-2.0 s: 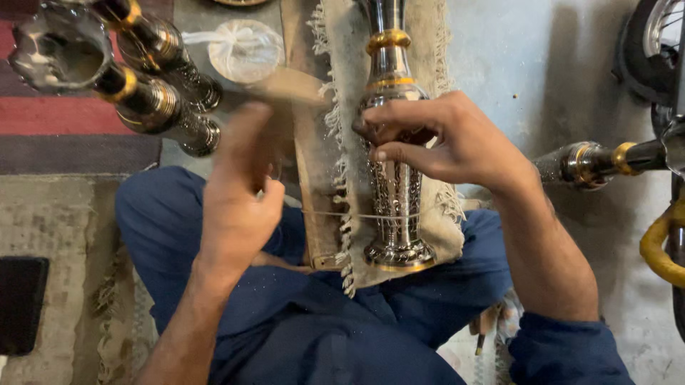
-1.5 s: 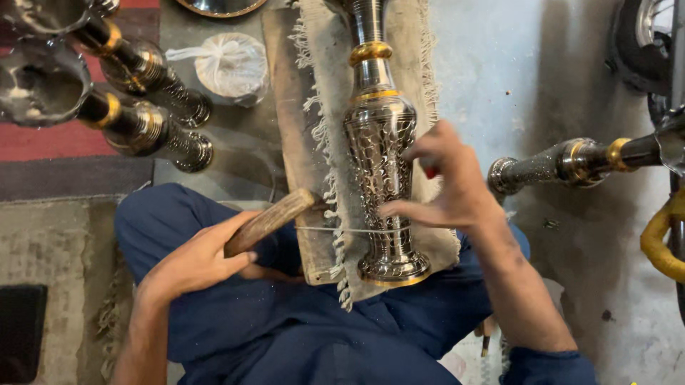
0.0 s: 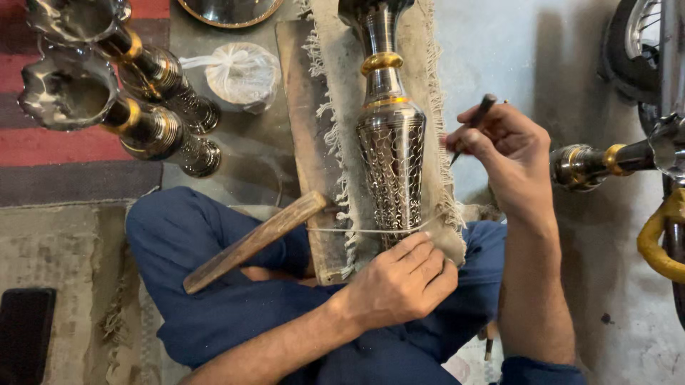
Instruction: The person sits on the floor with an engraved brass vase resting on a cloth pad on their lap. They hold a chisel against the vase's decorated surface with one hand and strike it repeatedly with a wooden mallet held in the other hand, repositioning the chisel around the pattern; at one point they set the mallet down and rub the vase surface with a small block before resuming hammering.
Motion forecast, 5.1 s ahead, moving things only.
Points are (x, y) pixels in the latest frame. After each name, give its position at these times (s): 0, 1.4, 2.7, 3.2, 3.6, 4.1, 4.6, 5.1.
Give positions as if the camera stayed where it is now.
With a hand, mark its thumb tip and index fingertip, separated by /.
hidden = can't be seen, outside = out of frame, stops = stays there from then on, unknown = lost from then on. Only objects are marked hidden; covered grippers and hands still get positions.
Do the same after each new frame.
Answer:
wooden stick mallet: (257, 243) (277, 201) (295, 155) (294, 160) (297, 162) (292, 150) (273, 142) (277, 136)
small dark metal chisel: (472, 126) (373, 145) (368, 144) (372, 149) (375, 151) (372, 146) (374, 146) (380, 135)
left hand: (443, 275)/(446, 267) (292, 242)/(275, 206) (280, 201)/(270, 129) (266, 197)/(273, 128) (272, 195)/(280, 129) (273, 184)/(266, 117) (277, 182)/(259, 110) (277, 187)/(257, 112)
right hand: (467, 131)/(465, 116) (382, 166)/(369, 128) (379, 168)/(364, 130) (379, 170)/(365, 135) (384, 170)/(366, 135) (385, 169)/(370, 138) (387, 166)/(369, 136) (385, 159)/(376, 124)

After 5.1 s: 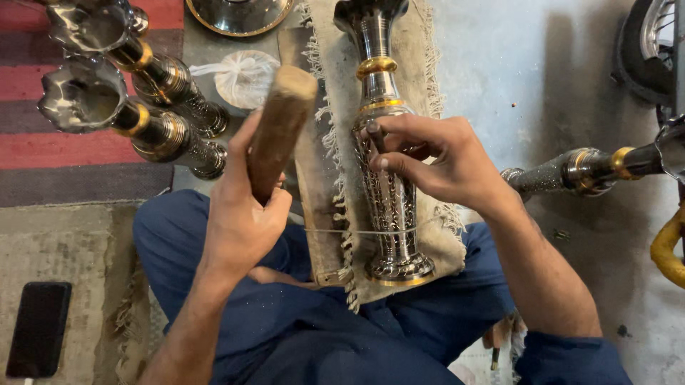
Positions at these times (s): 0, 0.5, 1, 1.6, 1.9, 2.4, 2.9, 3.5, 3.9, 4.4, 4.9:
wooden stick mallet: (275, 139) (290, 162) (210, 175) (287, 129) (299, 141) (260, 128) (296, 125) (249, 131) (265, 133) (280, 126) (286, 154)
small dark metal chisel: (378, 138) (366, 154) (372, 139) (372, 138) (371, 141) (371, 141) (373, 143) (373, 142) (374, 142) (379, 129) (360, 144)
left hand: (277, 189)/(258, 116) (267, 194)/(271, 131) (285, 199)/(242, 144) (279, 188)/(267, 118) (272, 179)/(274, 109) (272, 169)/(242, 104) (273, 175)/(278, 115) (273, 165)/(242, 108) (266, 172)/(247, 101) (276, 175)/(259, 104) (264, 186)/(268, 128)
right hand: (383, 162)/(373, 128) (375, 173)/(359, 139) (380, 161)/(371, 118) (377, 163)/(373, 129) (380, 163)/(369, 125) (383, 163)/(372, 122) (383, 166)/(368, 129) (385, 163)/(371, 127) (386, 161)/(370, 126) (384, 154)/(378, 116) (370, 164)/(352, 130)

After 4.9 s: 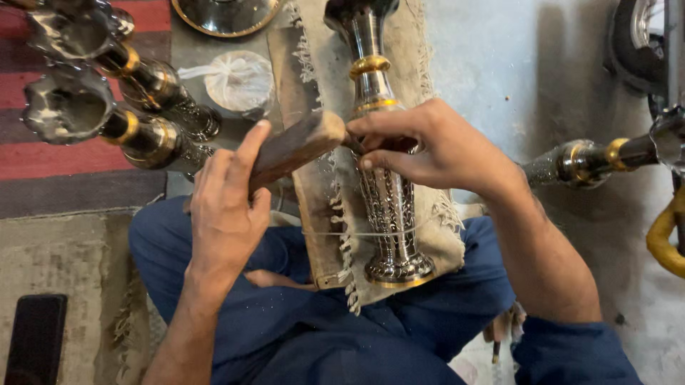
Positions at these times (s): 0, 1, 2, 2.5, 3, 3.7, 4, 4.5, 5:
wooden stick mallet: (280, 156) (261, 166) (277, 139) (295, 152) (292, 142) (292, 138) (250, 134) (265, 143) (262, 223)
small dark metal chisel: (355, 144) (375, 141) (372, 143) (377, 148) (379, 144) (380, 130) (371, 138) (364, 145) (416, 136)
left hand: (259, 189)/(261, 131) (263, 209)/(245, 158) (266, 182)/(253, 109) (260, 187)/(275, 120) (268, 174)/(268, 105) (274, 178)/(270, 106) (271, 183)/(236, 114) (268, 184)/(244, 117) (257, 256)/(263, 208)
right hand: (366, 164)/(347, 130) (383, 163)/(370, 124) (382, 163)/(368, 127) (386, 163)/(371, 132) (389, 161)/(373, 129) (387, 152)/(375, 116) (381, 158)/(366, 123) (383, 164)/(365, 134) (405, 186)/(421, 151)

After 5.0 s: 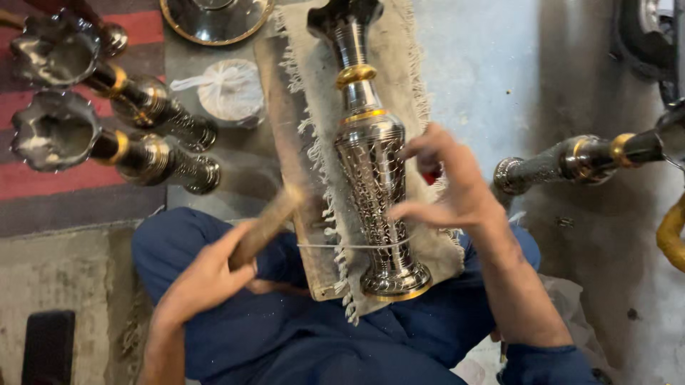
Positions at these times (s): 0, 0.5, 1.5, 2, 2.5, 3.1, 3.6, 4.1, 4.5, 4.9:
wooden stick mallet: (260, 232) (252, 261) (272, 245) (272, 186) (259, 101) (282, 87) (285, 95) (291, 99) (292, 93) (308, 57)
small dark metal chisel: (411, 140) (452, 129) (424, 156) (413, 150) (409, 150) (412, 143) stops
left hand: (257, 265)/(261, 217) (425, 307)/(446, 284) (278, 259)/(269, 223) (265, 228)/(267, 178) (254, 111)/(315, 55) (257, 126)/(286, 45) (264, 116)/(308, 45) (277, 120)/(312, 41) (275, 120)/(306, 38) (266, 112)/(308, 30)
right hand: (402, 192)/(417, 155) (442, 137)/(446, 140) (410, 170)/(419, 145) (402, 161)/(414, 127) (399, 162)/(410, 132) (398, 158)/(414, 124) (397, 159)/(411, 123) stops

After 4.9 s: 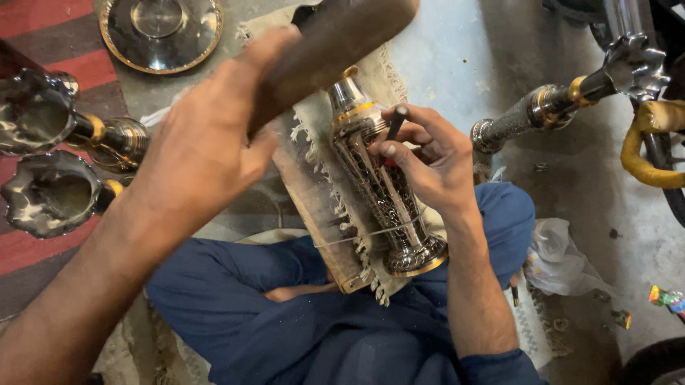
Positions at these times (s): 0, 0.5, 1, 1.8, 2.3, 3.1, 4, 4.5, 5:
wooden stick mallet: (300, 66) (282, 97) (290, 114) (284, 64) (264, 98) (268, 96) (235, 152) (291, 93) (266, 82)
small dark metal chisel: (394, 127) (410, 116) (394, 119) (397, 116) (393, 122) (392, 120) (404, 109) (396, 110) (390, 115)
left hand: (261, 126)/(290, 41) (273, 165)/(256, 90) (265, 167)/(265, 95) (258, 132)/(268, 26) (255, 125)/(284, 41) (266, 120)/(293, 31) (293, 198)/(268, 153) (257, 149)/(262, 84) (250, 110)/(298, 28)
right hand: (385, 146)/(389, 112) (395, 133)/(400, 98) (384, 138)/(389, 104) (385, 136)/(394, 101) (385, 135)/(394, 97) (384, 135)/(390, 98) (395, 126)/(400, 86) (385, 129)/(393, 92) (381, 131)/(391, 92)

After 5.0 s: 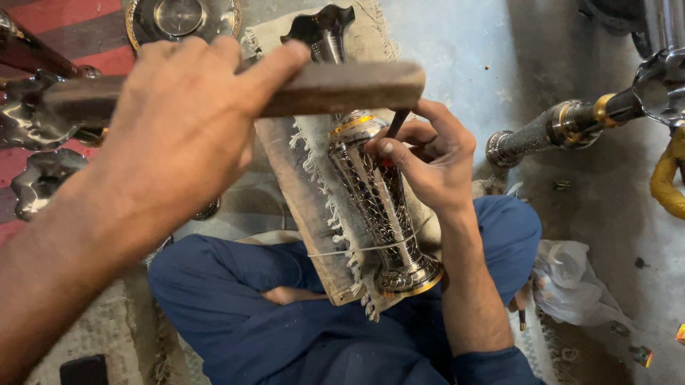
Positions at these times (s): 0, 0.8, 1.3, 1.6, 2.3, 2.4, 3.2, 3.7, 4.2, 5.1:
wooden stick mallet: (262, 92) (268, 92) (297, 55) (265, 84) (292, 42) (267, 80) (280, 122) (273, 117) (292, 95) (278, 104)
small dark metal chisel: (395, 126) (393, 126) (391, 127) (391, 128) (392, 119) (391, 118) (391, 134) (389, 136) stops
left hand: (246, 118)/(295, 38) (256, 119)/(300, 36) (261, 120)/(296, 34) (250, 102)/(299, 28) (260, 81)/outside (249, 105)/(302, 17) (251, 179)/(251, 117) (248, 132)/(293, 67) (259, 146)/(286, 53) (247, 135)/(300, 57)
right hand: (385, 142)/(397, 102) (382, 146)/(393, 103) (383, 147)/(392, 105) (382, 146)/(388, 104) (384, 141)/(390, 100) (383, 140)/(389, 99) (382, 154)/(389, 112) (381, 153)/(392, 107) (380, 156)/(383, 115) (379, 157)/(379, 116)

